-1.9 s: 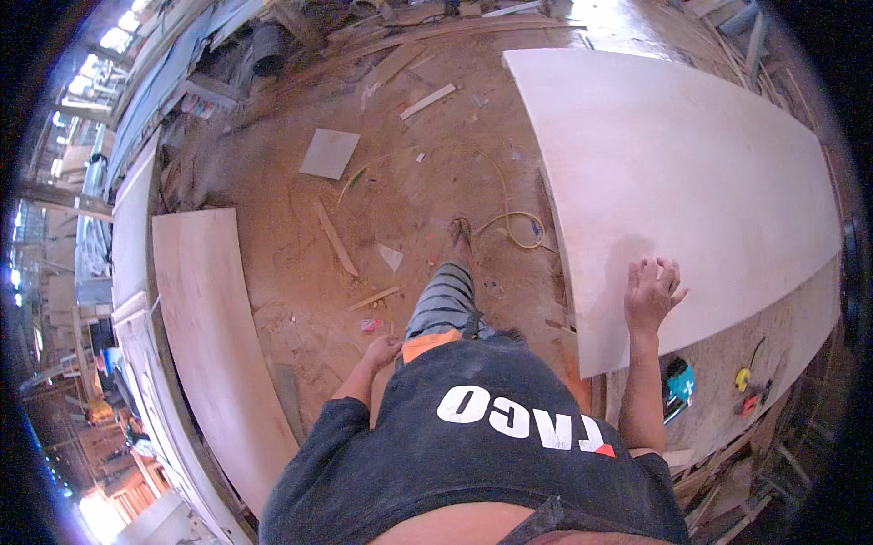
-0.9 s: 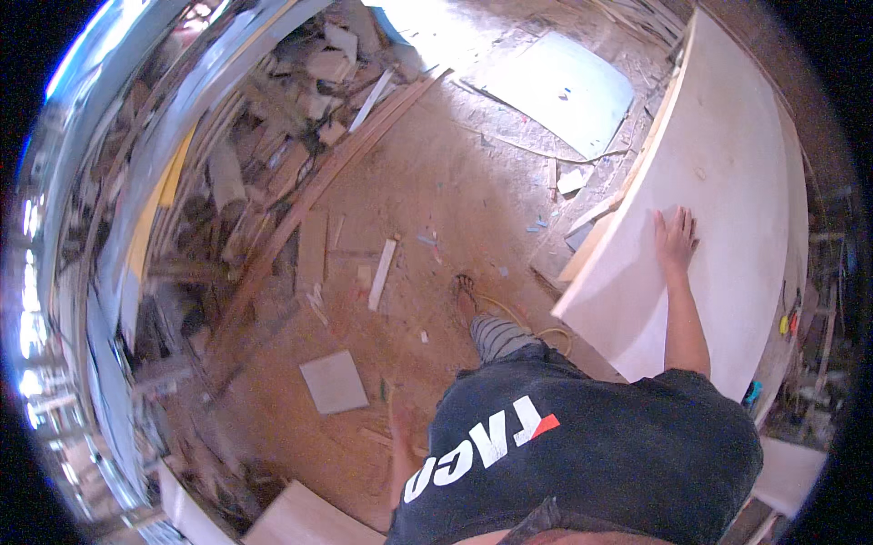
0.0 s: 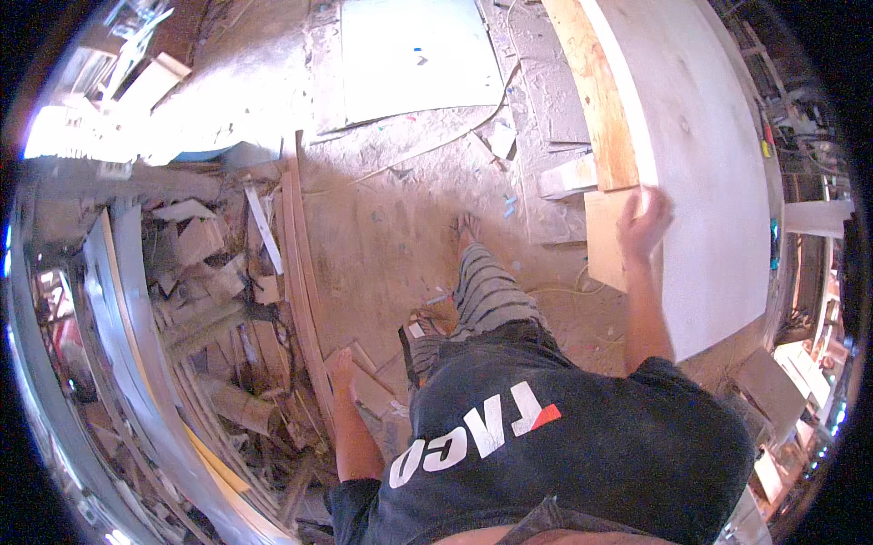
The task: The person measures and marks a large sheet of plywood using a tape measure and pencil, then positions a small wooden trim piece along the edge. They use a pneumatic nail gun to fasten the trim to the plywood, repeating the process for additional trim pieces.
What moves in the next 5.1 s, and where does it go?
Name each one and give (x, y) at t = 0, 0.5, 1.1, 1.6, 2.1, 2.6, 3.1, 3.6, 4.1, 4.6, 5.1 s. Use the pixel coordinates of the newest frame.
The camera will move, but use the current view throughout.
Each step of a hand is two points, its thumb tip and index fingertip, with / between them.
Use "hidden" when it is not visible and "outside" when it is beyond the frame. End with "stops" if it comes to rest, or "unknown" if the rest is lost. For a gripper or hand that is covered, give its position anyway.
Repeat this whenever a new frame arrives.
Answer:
small wooden trim block: (488, 151) (488, 151) (472, 152) (477, 124) (538, 299) (668, 369) (664, 355) (676, 359) (691, 344) (686, 346) (679, 342)
left hand: (343, 352)/(343, 344) (392, 286)/(371, 281) (370, 256)/(342, 250) (379, 239)/(355, 230) (339, 227)/(334, 220) (500, 268)/(498, 254) (485, 288)/(474, 274) (501, 260)/(498, 245) (517, 361)/(513, 348) (649, 360)/(638, 350) (666, 335)/(665, 330)
right hand: (630, 192)/(643, 187) (502, 195)/(502, 196) (476, 171)/(477, 169) (487, 126)/(473, 129) (531, 299)/(530, 297) (656, 361)/(655, 354) (651, 348)/(651, 335) (665, 352)/(663, 337) (680, 338)/(678, 327) (695, 333)/(695, 317) (667, 331)/(667, 317)

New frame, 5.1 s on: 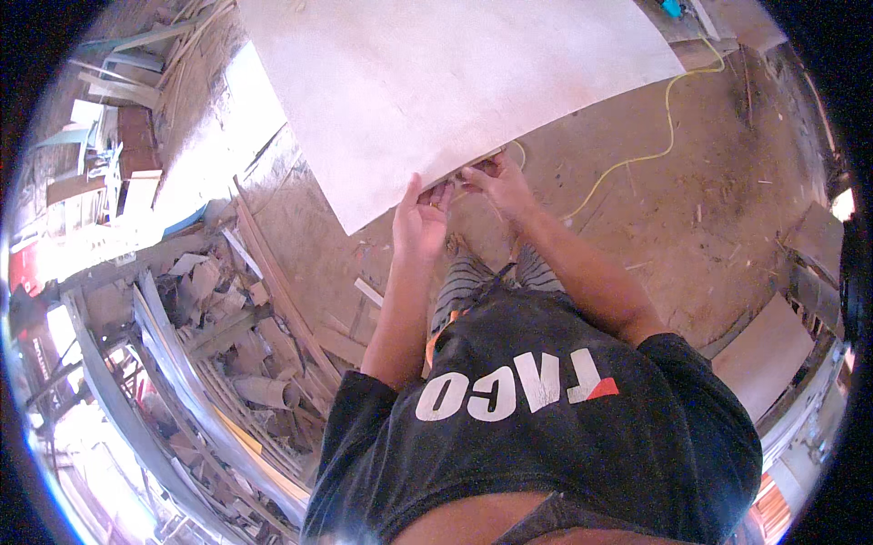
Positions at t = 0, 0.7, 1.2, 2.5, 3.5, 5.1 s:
small wooden trim block: (457, 173) (468, 178) (473, 176) hidden hidden (482, 160)
teal pneumatic nail gun: (671, 8) (671, 8) (671, 8) (671, 8) outside (519, 28)
left hand: (414, 177)/(426, 171) (422, 177)/(431, 172) (424, 178)/(430, 171) (465, 156)/(464, 150) (453, 171)/(446, 163) (463, 154)/(464, 152)
right hand: (465, 170)/(466, 155) (528, 145)/(506, 136) (492, 164)/(490, 154) (502, 161)/(506, 160) outside (493, 164)/(462, 140)

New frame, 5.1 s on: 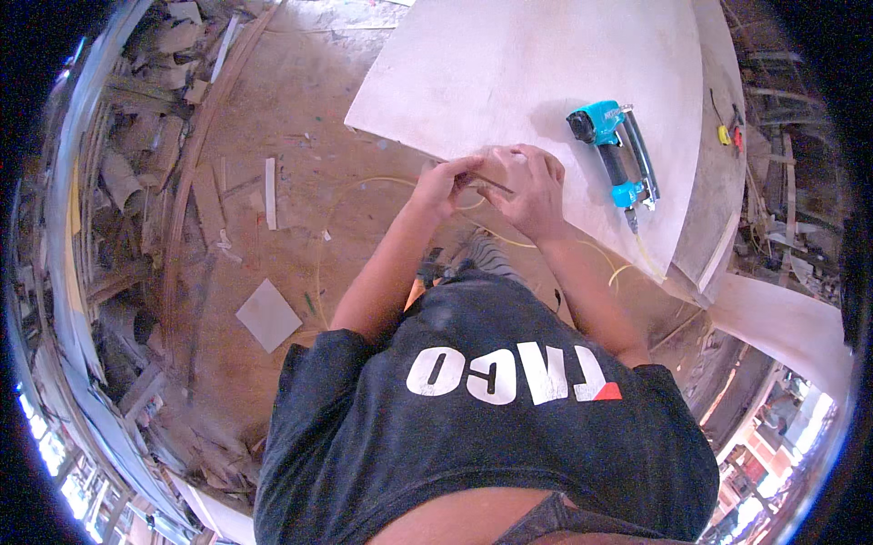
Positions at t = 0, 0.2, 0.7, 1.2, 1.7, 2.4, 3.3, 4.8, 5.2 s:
small wooden trim block: (488, 181) (484, 175) (483, 174) (473, 173) (540, 140) (657, 148) (661, 149) (697, 219) (697, 219)
left hand: (479, 162)/(480, 162) (462, 155)/(468, 155) (434, 152)/(460, 148) (430, 157)/(448, 154) (456, 182)/(457, 174) (482, 110)/(463, 71) unknown
right hand: (493, 192)/(499, 156) (483, 176)/(491, 145) (486, 176)/(493, 147) (483, 181)/(488, 147) (547, 173)/(561, 147) (653, 171)/(669, 166) (655, 170)/(670, 166) (605, 166)/(612, 162) (595, 174)/(610, 162)

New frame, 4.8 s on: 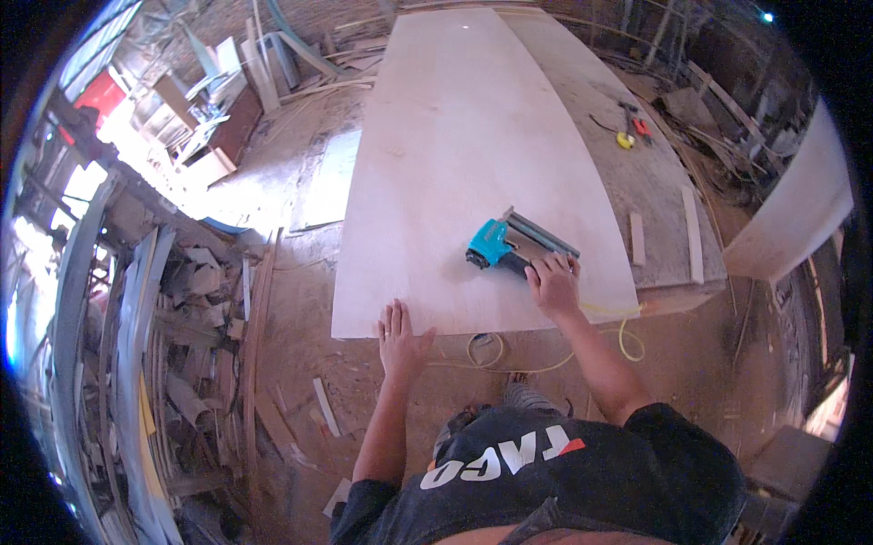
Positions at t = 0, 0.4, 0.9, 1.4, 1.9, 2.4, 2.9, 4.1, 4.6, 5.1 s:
left hand: (432, 330)/(400, 304) (432, 385)/(400, 367) (456, 468)/(452, 465) (412, 476)/(416, 478) (311, 448)/(313, 451) (292, 407)/(297, 410) (247, 290)/(249, 293) (267, 182)/(267, 189) (257, 147)/(254, 152) (280, 113)/(278, 117)
right hand: (528, 270)/(534, 262) (526, 282)/(534, 263) (533, 283)/(542, 254) (511, 275)/(519, 246) (429, 261)/(438, 234) (402, 198)/(423, 180) (419, 190)/(442, 176) (332, 132)/(338, 133) (331, 127)/(333, 129) (343, 64)/(345, 66)

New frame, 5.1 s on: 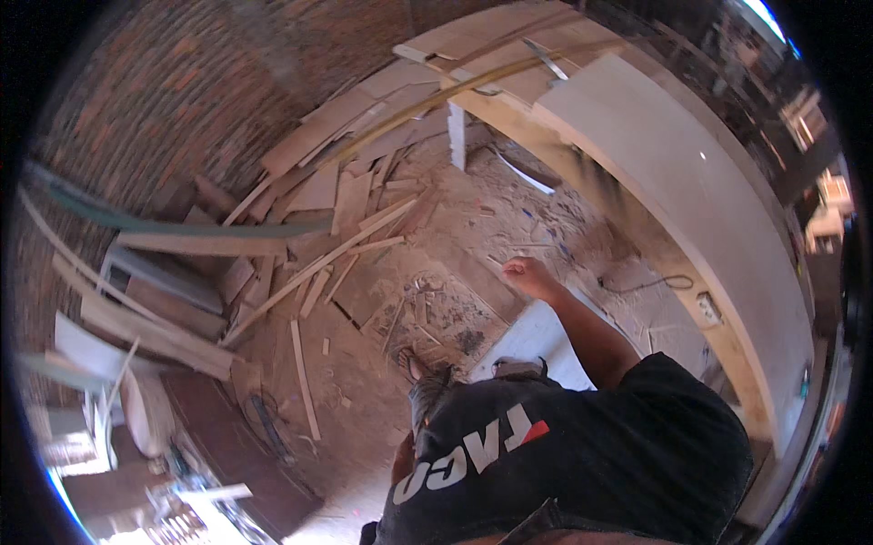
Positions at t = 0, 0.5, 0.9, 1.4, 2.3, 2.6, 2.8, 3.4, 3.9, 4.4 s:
black marking pencil: hidden hidden (556, 64) (556, 64) (566, 78) (553, 75) (532, 70) (626, 162) (617, 432) outside
left hand: (418, 446)/(418, 453) (351, 231)/(346, 228) (415, 123)/(408, 116) (511, 88)/(509, 89) (542, 91)/(540, 86) (540, 89)/(534, 89) (517, 84)/(513, 83) (590, 207)/(576, 203) (577, 404)/(576, 403) (619, 427)/(622, 419)
right hand: (507, 279)/(506, 279) (517, 393)/(520, 396) (547, 208)/(548, 212) (517, 273)/(521, 281) (555, 265)/(555, 273) (497, 272)/(498, 282) (453, 270)/(453, 279) (507, 301)/(505, 310) (602, 416)/(600, 412) outside

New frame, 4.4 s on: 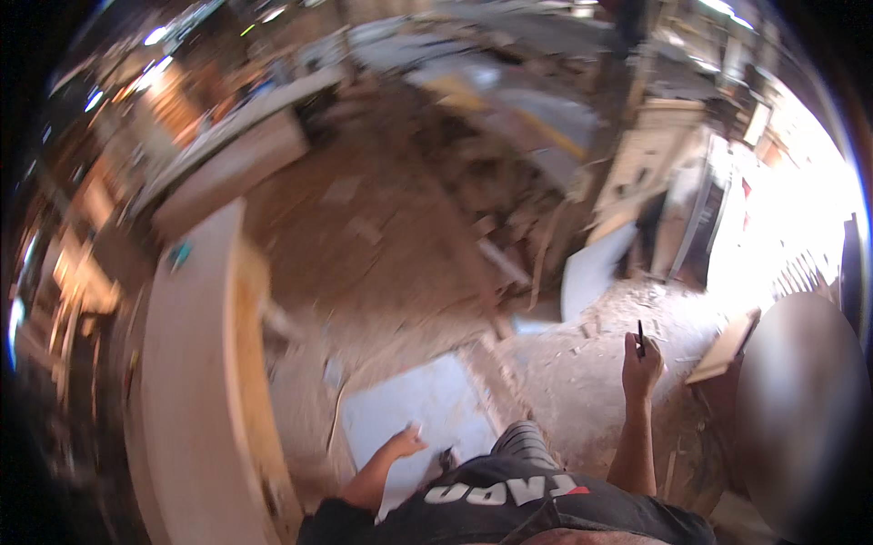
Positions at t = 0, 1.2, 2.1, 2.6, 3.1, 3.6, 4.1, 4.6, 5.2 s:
black marking pencil: (640, 339) hidden hidden hidden (339, 167) (288, 188) (239, 205) (206, 219) hidden
large L-shaped wooden square: hidden hidden hidden (484, 92) (282, 160) (215, 219) (244, 175) (209, 243) (193, 284)
left hand: (436, 446)/(426, 442) (464, 337)/(457, 352) (443, 306)/(440, 315) (354, 266)/(353, 275) (305, 205)/(293, 219) (258, 201)/(251, 203) (243, 207)/(242, 205) (236, 232)/(237, 241) (234, 249)/(236, 264)
right hand: (637, 334)/(639, 340) (581, 109)/(581, 106) (545, 143)/(550, 140) (462, 121)/(468, 119) (349, 174)/(345, 172) (301, 201)/(289, 194) (254, 146)/(250, 142) (212, 233)/(218, 237) (199, 257)/(201, 257)

